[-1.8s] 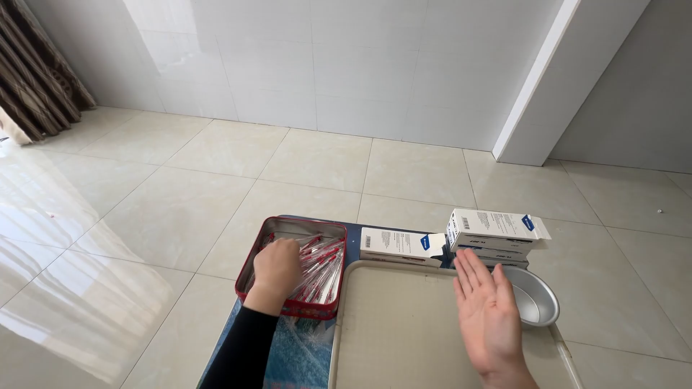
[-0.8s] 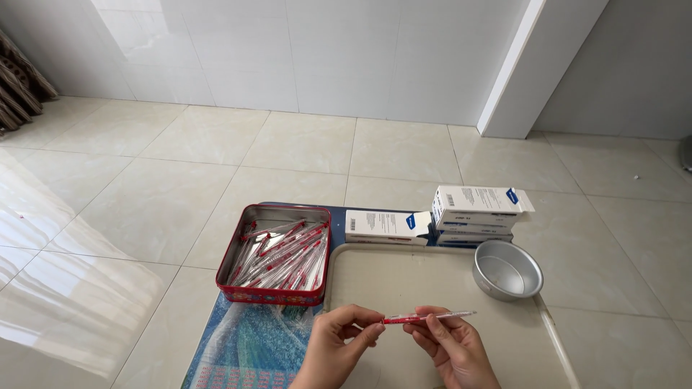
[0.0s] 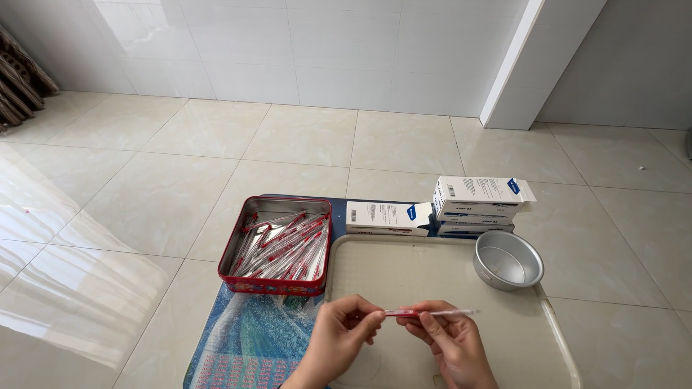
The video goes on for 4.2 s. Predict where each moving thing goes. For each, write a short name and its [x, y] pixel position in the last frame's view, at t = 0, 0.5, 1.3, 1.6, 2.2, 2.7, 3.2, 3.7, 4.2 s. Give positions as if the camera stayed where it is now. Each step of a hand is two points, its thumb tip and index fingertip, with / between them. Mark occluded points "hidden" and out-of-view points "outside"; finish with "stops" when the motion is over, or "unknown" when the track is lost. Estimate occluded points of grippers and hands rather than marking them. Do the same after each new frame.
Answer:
clear pen barrel: [432, 312] [432, 303] [447, 300] [458, 298] [496, 291] [471, 295] [472, 293] [511, 236] [534, 315]
red pen clip cap: [400, 313] [387, 308] [361, 260] [353, 246] stops
red ink refill: hidden hidden hidden hidden [408, 313] [411, 316] [414, 321] [384, 347] [379, 351]
left hand: [383, 315]/[383, 322] [373, 302]/[366, 328] [339, 268]/[342, 277] [391, 289]/[394, 276] [388, 325]/[394, 328] [389, 329]/[397, 333] [395, 330]/[400, 340] [365, 343]/[368, 340] [351, 350]/[357, 349]
right hand: [422, 316]/[411, 311] [435, 305]/[422, 303] [448, 299]/[433, 297] [447, 299]/[434, 299] [484, 295]/[471, 289] [437, 306]/[433, 313] [435, 309]/[428, 310] [492, 250]/[509, 260] [538, 328]/[541, 333]

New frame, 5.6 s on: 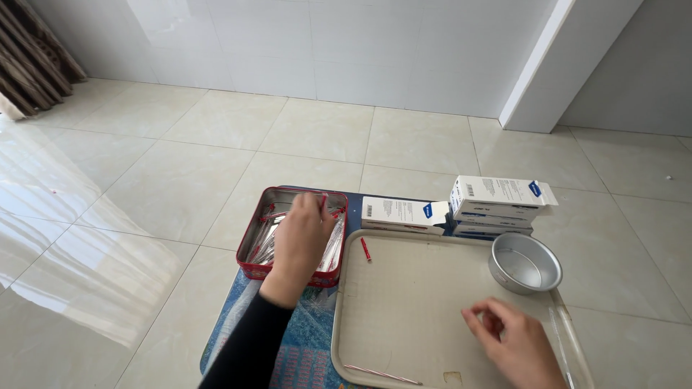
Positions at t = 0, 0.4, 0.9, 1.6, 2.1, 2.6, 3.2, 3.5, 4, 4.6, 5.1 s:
clear pen barrel: [322, 205] [423, 300] [439, 301] [445, 308] [447, 310] [443, 307] [456, 310] [454, 313] [445, 309] [506, 310] [544, 314]
red pen clip cap: hidden [397, 299] [415, 299] [420, 306] [420, 308] [415, 305] [360, 254] stops
red ink refill: hidden hidden hidden hidden hidden hidden hidden hidden [410, 312] [412, 319] [393, 352]
left hand: [325, 209]/[315, 215] [400, 303]/[395, 304] [397, 296]/[400, 293] [406, 310]/[407, 305] [406, 314]/[406, 309] [403, 304]/[400, 316] [359, 275]/[353, 279] [351, 273]/[360, 270] [415, 315]/[427, 309] [384, 326]/[396, 328] [373, 344]/[378, 343]
right hand: [467, 318]/[474, 324] [428, 308]/[429, 293] [430, 312]/[425, 298] [432, 318]/[425, 304] [429, 317]/[423, 307] [432, 313]/[428, 303] [442, 316]/[436, 308] [442, 320]/[436, 311] [472, 310]/[442, 306] [506, 326]/[488, 300] [539, 319]/[538, 319]

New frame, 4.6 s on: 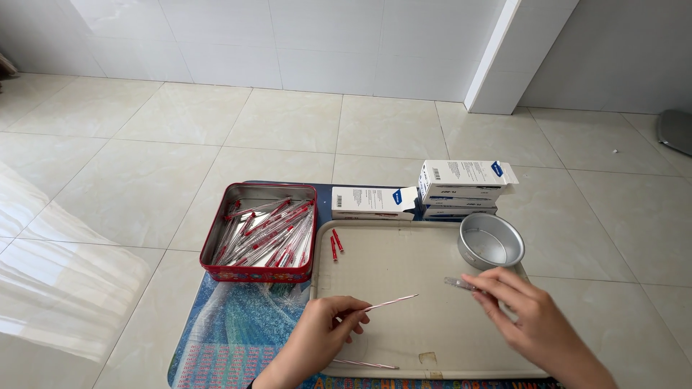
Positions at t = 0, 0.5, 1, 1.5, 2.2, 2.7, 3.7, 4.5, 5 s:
clear pen barrel: [474, 286] [510, 285] [519, 293] [518, 287] [520, 305] stops
red ink refill: [387, 304] [371, 337] [372, 342] [367, 347] stops
clear pen barrel: hidden hidden hidden hidden hidden hidden [403, 272] [413, 285] [414, 285]
left hand: [361, 314]/[373, 315] [351, 333]/[356, 331] [352, 346]/[355, 343] [309, 322]/[317, 321] [276, 230]/[287, 229] [274, 213]/[280, 212] [382, 271]/[384, 271] [376, 287]/[376, 282] [376, 286]/[374, 285]
right hand: [476, 301]/[458, 278] [506, 291]/[505, 291] [513, 301]/[521, 309] [505, 290]/[515, 298] [428, 291]/[433, 291] [427, 291]/[432, 293] [405, 288]/[412, 252] [396, 293]/[394, 278] [397, 291]/[394, 280]

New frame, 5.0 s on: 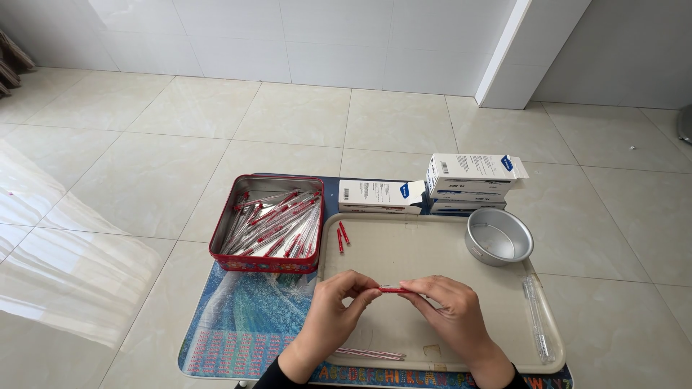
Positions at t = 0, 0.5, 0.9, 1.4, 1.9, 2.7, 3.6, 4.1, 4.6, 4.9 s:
clear pen barrel: [419, 292] [417, 283] [417, 285] [407, 288] [402, 290] [439, 325] [526, 291] [516, 293] [524, 295] [525, 300]
red pen clip cap: [394, 290] [369, 276] [332, 241] stops
red ink refill: hidden hidden hidden hidden [381, 303] [391, 314] [377, 327] [376, 335] [369, 346] [369, 346]
left hand: [379, 292]/[378, 290] [350, 270]/[351, 284] [334, 265]/[335, 266] [377, 285]/[382, 270] [371, 308]/[387, 312] [369, 318]/[385, 316] [353, 324]/[363, 322] [355, 339]/[362, 335] [305, 282]/[313, 269] [279, 241]/[272, 234]
right hand: [401, 297]/[399, 285] [408, 290]/[408, 279] [409, 289]/[407, 280] [413, 288]/[402, 288] [413, 286]/[402, 290] [424, 323]/[410, 316] [522, 294]/[522, 282] [513, 303]/[521, 289] [512, 298]/[529, 282] [477, 291]/[489, 270]

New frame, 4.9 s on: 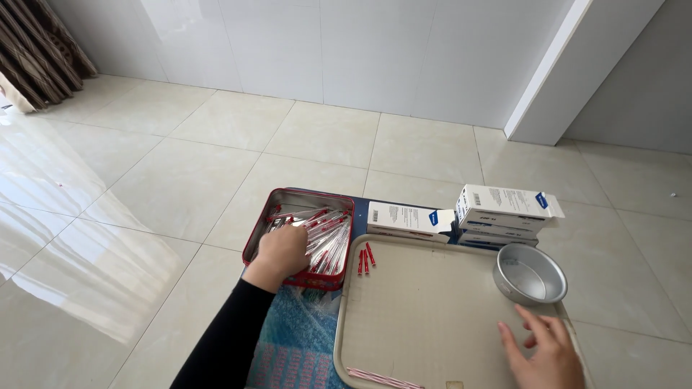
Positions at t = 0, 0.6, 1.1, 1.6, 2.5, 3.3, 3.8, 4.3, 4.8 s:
clear pen barrel: hidden [395, 300] [455, 310] [462, 302] [470, 302] [467, 300] [478, 293] [458, 302] hidden
red pen clip cap: hidden hidden [411, 315] [415, 313] [416, 314] [411, 314] [372, 275] [354, 260] [354, 260]
left hand: [306, 255]/[300, 248] [379, 303]/[375, 300] [402, 314]/[402, 312] [401, 318]/[406, 307] [400, 316]/[402, 311] [399, 311]/[388, 324] [358, 276]/[344, 300] [393, 285]/[384, 293] [394, 338]/[402, 343]
right hand: [503, 329]/[516, 308] [440, 319]/[445, 299] [427, 327]/[421, 310] [430, 326]/[424, 309] [429, 327]/[422, 308] [427, 324]/[422, 312] [434, 319]/[430, 305] [441, 316]/[431, 312] [465, 313]/[446, 314]

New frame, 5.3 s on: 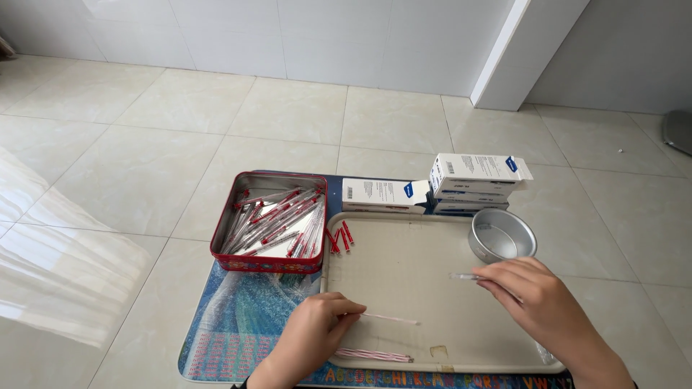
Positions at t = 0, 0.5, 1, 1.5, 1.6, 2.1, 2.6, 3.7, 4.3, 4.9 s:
clear pen barrel: [476, 278] [530, 293] [519, 289] [526, 317] stops
red ink refill: [386, 318] [386, 336] [382, 347] stops
clear pen with red cap: hidden hidden hidden [265, 208] [266, 201] [407, 286] [401, 290] [404, 296] stops
left hand: [355, 314]/[364, 312] [354, 333]/[359, 330] [317, 273]/[324, 265] [275, 232]/[281, 230] [285, 243]/[280, 224] [379, 308]/[406, 292] [370, 295]/[378, 297] [381, 303]/[382, 289] [380, 300]/[380, 292] [379, 295]/[380, 293]
right hand: [480, 288]/[473, 277] [514, 305]/[522, 305] [512, 298]/[520, 296] [485, 299]/[494, 295] [479, 295]/[486, 293] [409, 295]/[407, 283] [416, 293]/[415, 288] [405, 300]/[400, 287] stops

